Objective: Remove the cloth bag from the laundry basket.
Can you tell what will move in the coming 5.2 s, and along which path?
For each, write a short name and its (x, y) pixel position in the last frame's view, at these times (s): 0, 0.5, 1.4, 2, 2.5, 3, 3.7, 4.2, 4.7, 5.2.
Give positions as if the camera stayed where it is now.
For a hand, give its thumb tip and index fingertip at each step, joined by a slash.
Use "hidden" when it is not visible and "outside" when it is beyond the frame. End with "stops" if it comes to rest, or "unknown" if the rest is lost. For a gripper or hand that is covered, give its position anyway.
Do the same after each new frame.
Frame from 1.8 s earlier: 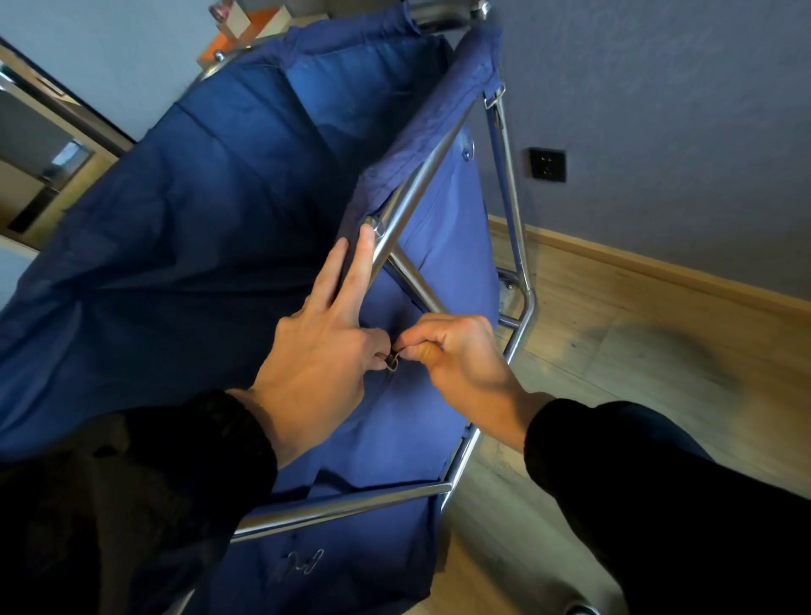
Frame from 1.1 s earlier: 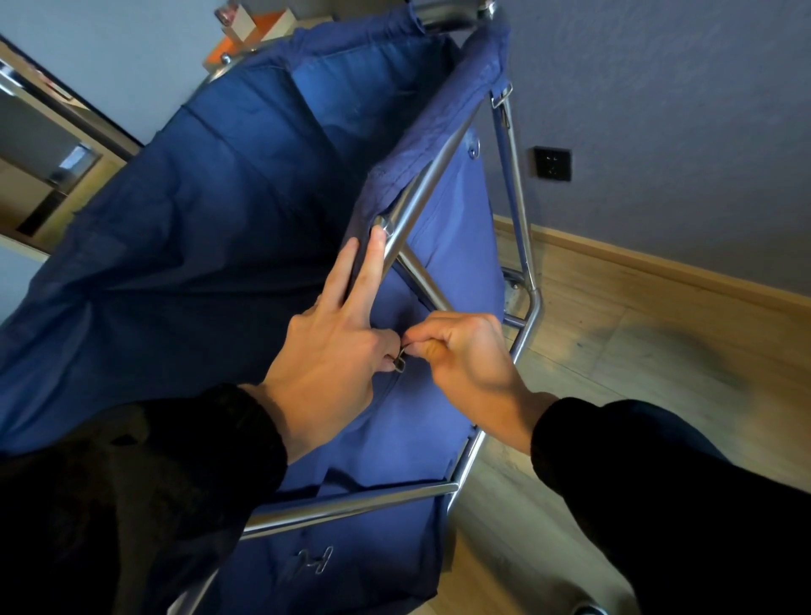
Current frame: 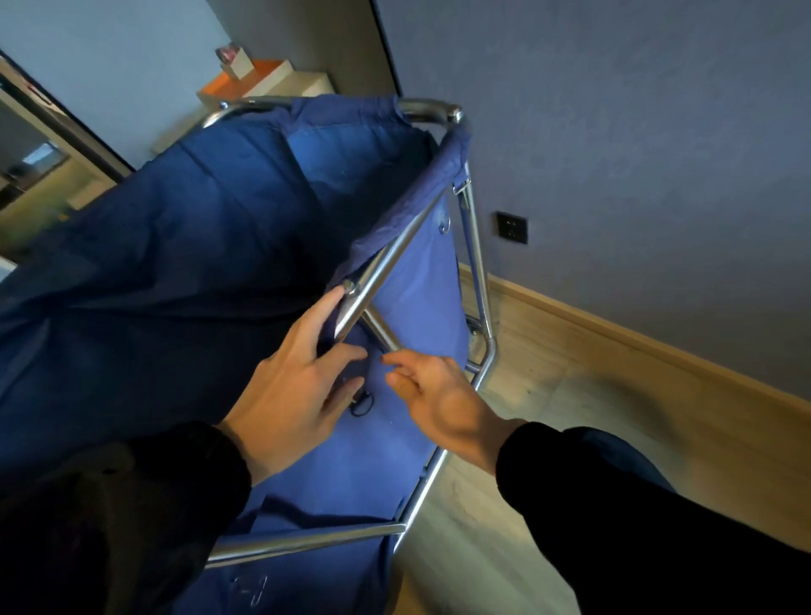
blue cloth laundry bag: (247, 304) (284, 218) (290, 190) (252, 311) (152, 479) (173, 385) (228, 283) (202, 347) (184, 489) outside
chrome laundry cart frame: (342, 355) (357, 281) (355, 255) (315, 380) (269, 479) (269, 444) (285, 401) (263, 469) (222, 580) (222, 580)
left hand: (355, 387)/(363, 364) (409, 220)/(405, 196) (462, 189)/(444, 195) (464, 328)/(434, 331) (444, 478)/(413, 454) (441, 318)/(422, 314) (371, 255)/(354, 232) (393, 302)/(377, 269) (428, 456)/(408, 409) outside
right hand: (388, 370)/(380, 353) (425, 231)/(416, 234) (453, 151)/(458, 127) (445, 267)/(468, 211) (436, 390)/(461, 331) (473, 338)/(470, 355) (417, 294)/(398, 283) (425, 347)/(415, 355) (449, 537)/(430, 508) outside

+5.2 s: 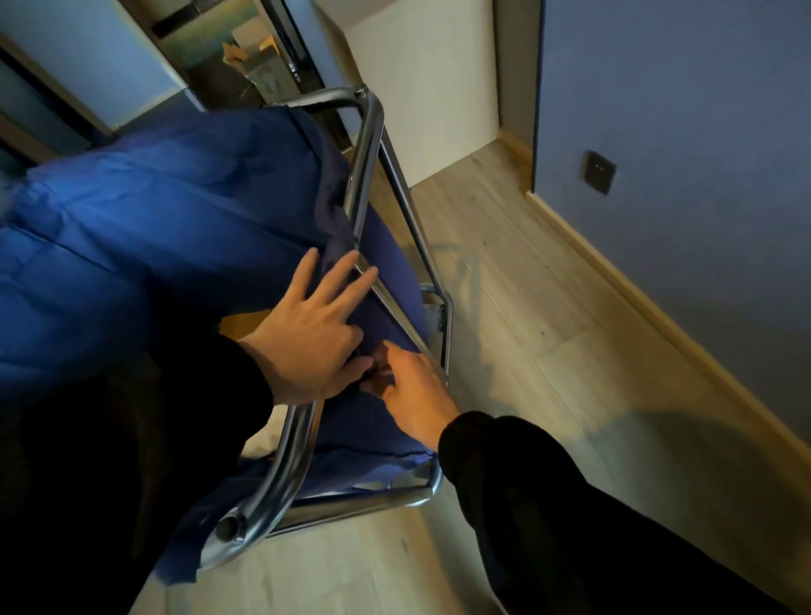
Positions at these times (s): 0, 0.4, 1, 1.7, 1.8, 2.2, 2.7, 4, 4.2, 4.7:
blue cloth laundry bag: (209, 279) (216, 290) (242, 289) (246, 288) (246, 289) (241, 290) (240, 292) (46, 300) outside outside
left hand: (366, 361)/(332, 356) (363, 372)/(357, 364) (366, 376)/(361, 367) (368, 374)/(370, 371) (367, 373)/(371, 369) (369, 370)/(375, 370) (365, 365)/(368, 375) (265, 300)/(282, 303) (208, 311)/(233, 317) (72, 310)/(95, 307)
right hand: (367, 382)/(365, 370) (360, 393)/(360, 382) (359, 389)/(364, 368) (361, 392)/(366, 371) (361, 389)/(367, 372) (362, 385)/(367, 371) (361, 377)/(367, 367) (315, 346)/(318, 310) (236, 396)/(233, 331) (102, 358)/(86, 306)

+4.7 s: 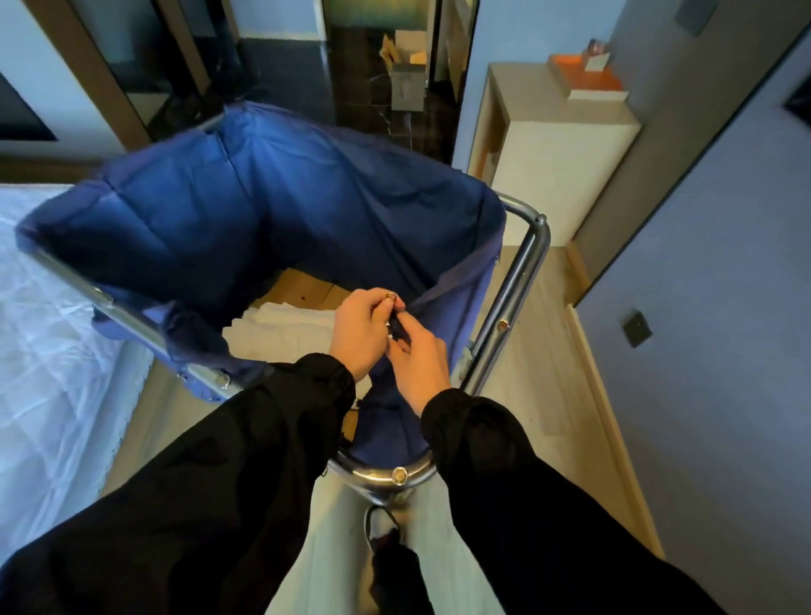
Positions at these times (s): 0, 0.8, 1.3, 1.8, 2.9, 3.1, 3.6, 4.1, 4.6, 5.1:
blue cloth laundry bag: (285, 247) (238, 180) (245, 207) (244, 202) (267, 216) (262, 211) (262, 221) stops
chrome laundry cart frame: (329, 317) (329, 317) (329, 317) (329, 317) (329, 317) (329, 317) (329, 317) (302, 268) (290, 262) (299, 284)
left hand: (383, 303)/(401, 311) (240, 198)/(255, 204) (206, 242)/(225, 243) (266, 298)/(274, 287) (218, 283)/(226, 280) (220, 266)/(227, 266) (141, 212)/(152, 210) outside/(9, 180) (20, 189)/(35, 192) (39, 195)/(58, 203)
right hand: (385, 338)/(385, 302) (254, 228)/(246, 216) (280, 262)/(289, 252) (323, 264)/(320, 257) (288, 295)/(281, 275) (267, 287)/(268, 279) (207, 258)/(215, 253) (79, 230)/(91, 224) (5, 209)/(33, 202) (35, 232)/(69, 216)

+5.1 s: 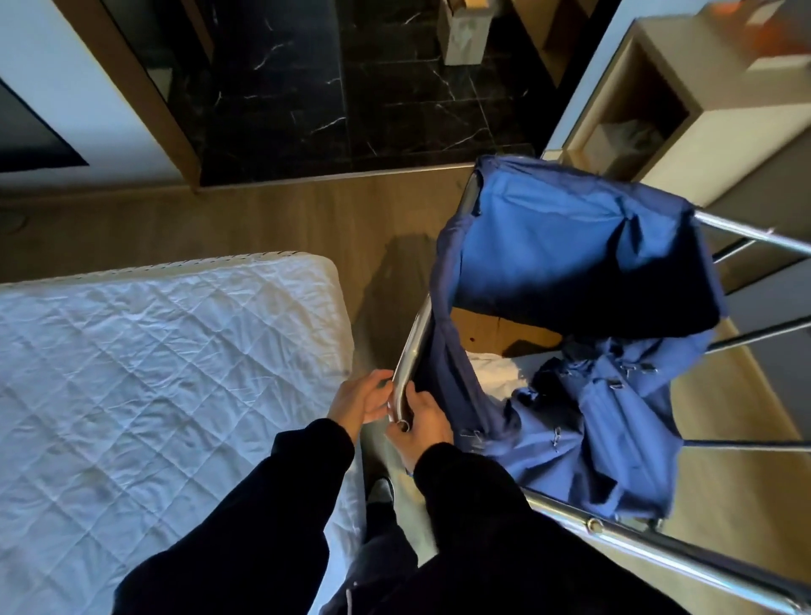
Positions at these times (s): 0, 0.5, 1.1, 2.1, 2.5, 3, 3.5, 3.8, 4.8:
blue cloth laundry bag: (570, 330) (570, 330) (570, 330) (776, 333) (766, 339) (753, 356) (737, 394) (737, 394) (802, 382)
chrome laundry cart frame: (608, 387) (725, 399) outside outside (793, 426) (810, 491) stops
left hand: (383, 374)/(397, 374) (488, 419)/(498, 420) (641, 425)/(677, 392) (692, 369)/(703, 360) (688, 391)/(694, 379) (716, 313)/(709, 324) (773, 305)/(771, 315) (778, 340)/(773, 346) outside
right hand: (390, 422)/(399, 382) (492, 451)/(505, 416) (641, 478)/(650, 477) (704, 444)/(706, 444) (715, 475)/(705, 465) (725, 354)/(729, 373) (735, 328)/(732, 345) (723, 343)/(719, 358) (730, 370)/(768, 393)

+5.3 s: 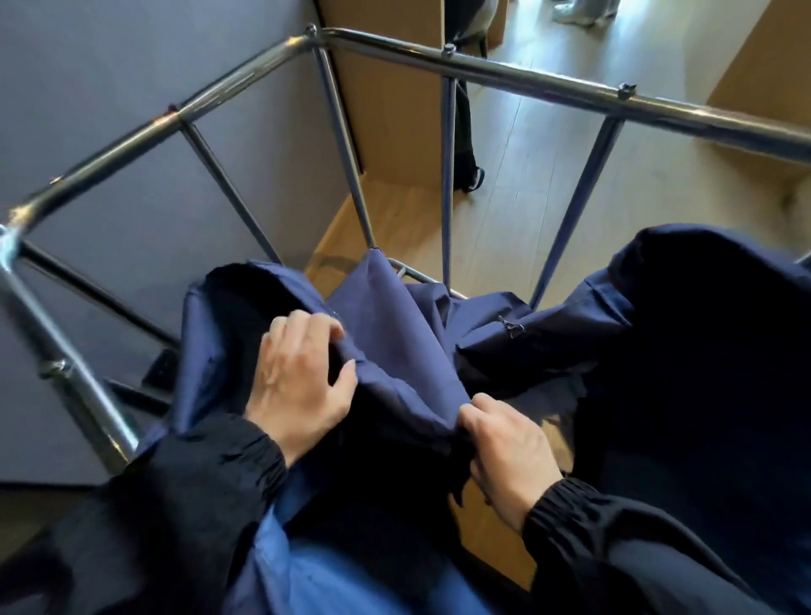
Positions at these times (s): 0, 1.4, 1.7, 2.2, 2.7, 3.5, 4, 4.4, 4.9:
blue cloth laundry bag: (418, 412) (452, 438) (450, 441) (448, 461) (469, 437) (463, 457) (530, 500) (519, 527) outside
left hand: (350, 362)/(338, 340) (435, 408)/(402, 380) (387, 381)/(424, 365) (381, 372)/(416, 353) (388, 390)/(422, 371) (402, 396)/(417, 377) (406, 431)/(416, 410) (427, 489)/(404, 473) outside
right hand: (487, 474)/(475, 451) (486, 340)/(497, 377) (436, 395)/(460, 417) (429, 444)/(451, 434) (384, 457)/(415, 470) (474, 405)/(467, 403) (463, 402)/(466, 396) (440, 428)/(449, 424) (423, 491)/(429, 504)

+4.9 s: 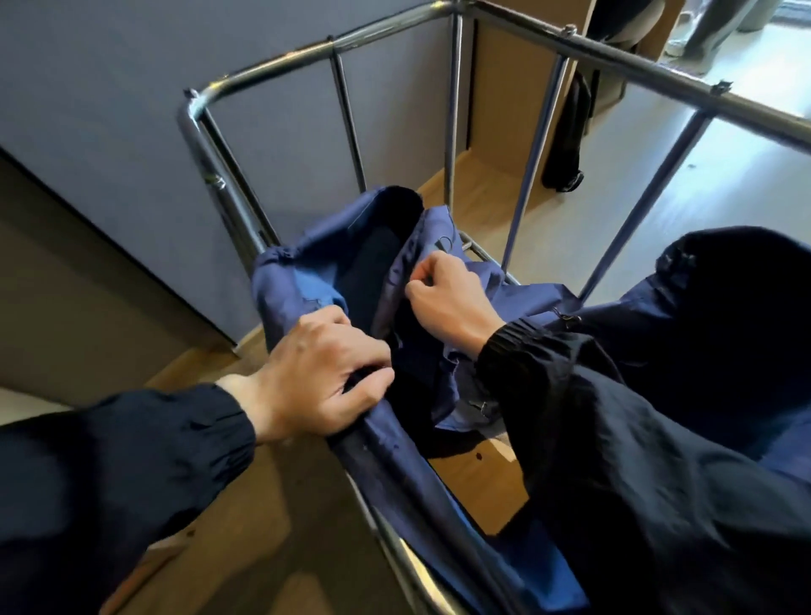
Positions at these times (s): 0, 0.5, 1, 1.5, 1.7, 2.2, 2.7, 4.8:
blue cloth laundry bag: (437, 393) (454, 436) (409, 434) (417, 459) (427, 459) (416, 446) (412, 416) (349, 392)
left hand: (390, 360)/(368, 381) (365, 346)/(346, 361) (353, 334)/(366, 338) (415, 376)/(396, 402) (386, 378)/(393, 405) (354, 352)/(377, 384) (365, 363)/(371, 380) (379, 422)/(319, 387)
right hand: (419, 283)/(419, 290) (381, 341)/(354, 335) (382, 369)/(396, 332) (405, 377)/(411, 326) (399, 373)/(392, 336) (385, 376)/(366, 362) (399, 340)/(383, 324) (293, 425)/(278, 443)

